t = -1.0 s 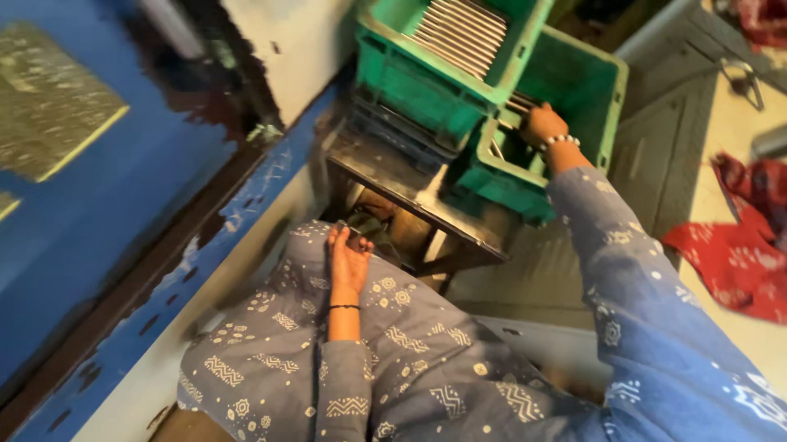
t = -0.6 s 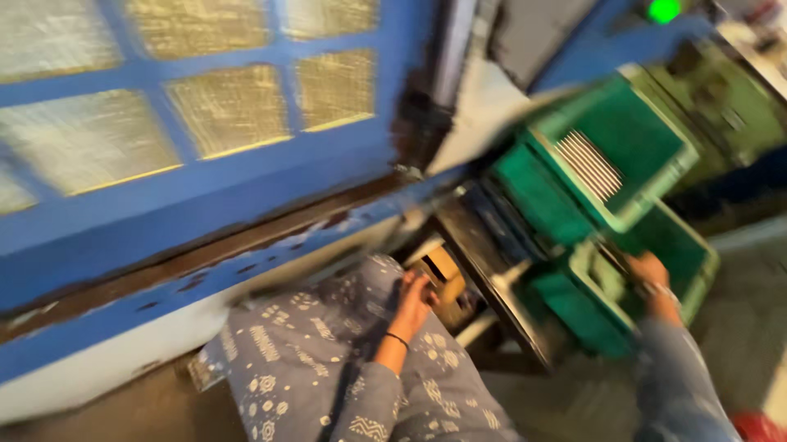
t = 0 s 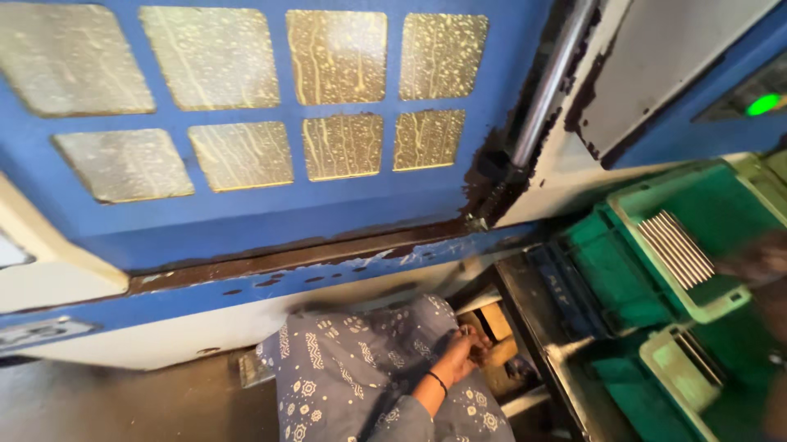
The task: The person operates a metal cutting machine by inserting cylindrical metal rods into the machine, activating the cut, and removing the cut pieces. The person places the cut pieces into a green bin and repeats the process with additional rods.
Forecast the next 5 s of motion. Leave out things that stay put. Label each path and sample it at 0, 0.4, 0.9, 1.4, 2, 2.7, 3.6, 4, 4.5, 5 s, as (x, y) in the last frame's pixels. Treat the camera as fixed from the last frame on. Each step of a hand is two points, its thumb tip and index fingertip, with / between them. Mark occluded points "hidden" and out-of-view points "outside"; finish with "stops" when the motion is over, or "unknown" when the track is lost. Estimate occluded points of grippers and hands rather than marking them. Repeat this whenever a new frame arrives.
short cylindrical metal rod: (606, 270) (525, 185) (558, 174) (557, 190) (555, 210) (558, 182) stops
left hand: (483, 340)/(474, 333) (487, 340)/(480, 335) (484, 313)/(486, 310) (656, 111)/(629, 66) (576, 146)/(554, 115) (565, 162)/(542, 137) stops
right hand: (740, 261)/(723, 263) (529, 204)/(518, 189) (559, 176)/(556, 169) (563, 177)/(550, 165) (556, 174)/(537, 171) (557, 185)/(541, 166) (556, 189)/(541, 164) (554, 189)/(539, 170) stops

